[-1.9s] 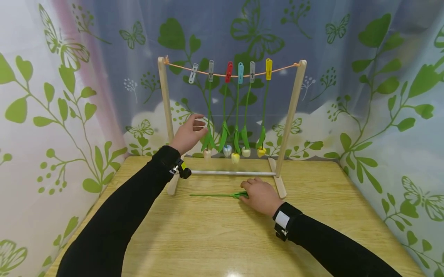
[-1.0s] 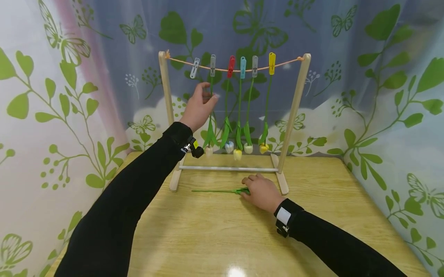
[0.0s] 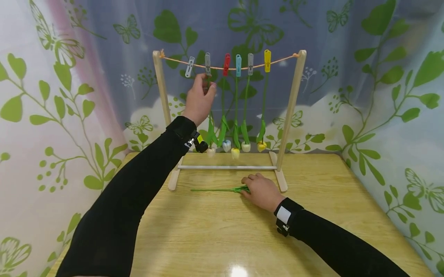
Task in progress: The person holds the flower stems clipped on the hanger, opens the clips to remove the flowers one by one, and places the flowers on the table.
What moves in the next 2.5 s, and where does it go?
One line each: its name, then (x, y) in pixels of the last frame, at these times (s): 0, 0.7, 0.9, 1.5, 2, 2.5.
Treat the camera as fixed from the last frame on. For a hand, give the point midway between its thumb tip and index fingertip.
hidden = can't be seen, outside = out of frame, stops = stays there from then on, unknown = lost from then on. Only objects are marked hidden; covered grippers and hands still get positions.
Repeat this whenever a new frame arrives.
left hand: (214, 83) (213, 88) (213, 88) (212, 89) stops
right hand: (241, 185) (242, 185) (242, 185) (240, 180) (239, 164) (233, 116)

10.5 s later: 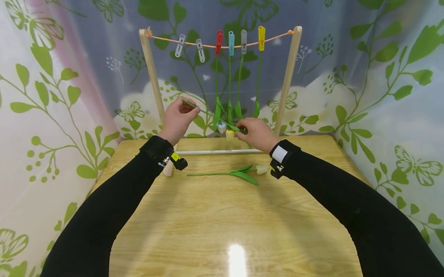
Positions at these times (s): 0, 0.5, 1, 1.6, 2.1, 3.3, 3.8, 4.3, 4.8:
pale pink tulip: (225, 123) (227, 125) (228, 127) (229, 121) (234, 126) (232, 139) (230, 144) (231, 148) (231, 152)
left hand: (199, 110) (197, 119) (196, 129) (196, 125) (198, 129) (199, 139) (197, 144) (199, 147) (200, 150)
right hand: (235, 133) (238, 131) (238, 131) (239, 125) (241, 126) (235, 139) (233, 143) (233, 146) (234, 148)

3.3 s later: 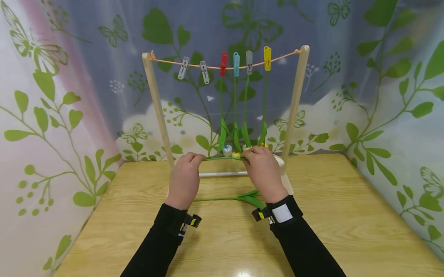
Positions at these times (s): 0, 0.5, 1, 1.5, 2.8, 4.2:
pale pink tulip: (238, 158) (236, 164) (238, 168) (237, 172) (235, 182) (234, 191)
left hand: (203, 159) (201, 164) (203, 168) (204, 171) (205, 179) (204, 189)
right hand: (242, 159) (239, 163) (239, 166) (240, 168) (240, 177) (242, 183)

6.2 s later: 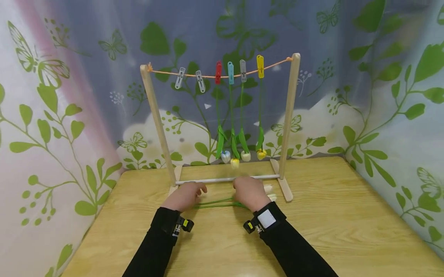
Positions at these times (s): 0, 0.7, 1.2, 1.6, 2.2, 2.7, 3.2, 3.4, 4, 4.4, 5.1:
light blue tulip: (220, 129) (220, 129) (220, 129) (220, 129) (219, 128) (219, 129) (220, 131) (221, 133) (221, 135) (220, 136) (222, 139)
red clothespin: (218, 73) (218, 73) (218, 73) (218, 73) (218, 73) (218, 73) (218, 73) (218, 73) (218, 73) (218, 73) (216, 85)
left hand: (206, 192) (206, 129) (210, 103) (215, 97) (219, 95) (219, 97) (219, 101) (220, 102) (220, 104) (220, 105) (220, 108)
right hand: (237, 191) (234, 186) (233, 187) (230, 188) (228, 189) (227, 191) (226, 189) (234, 185) (243, 147) (243, 106) (216, 78)

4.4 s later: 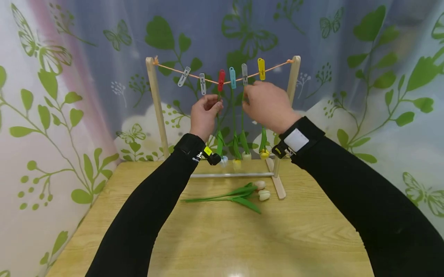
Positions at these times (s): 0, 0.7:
right hand: (244, 105) (219, 76)

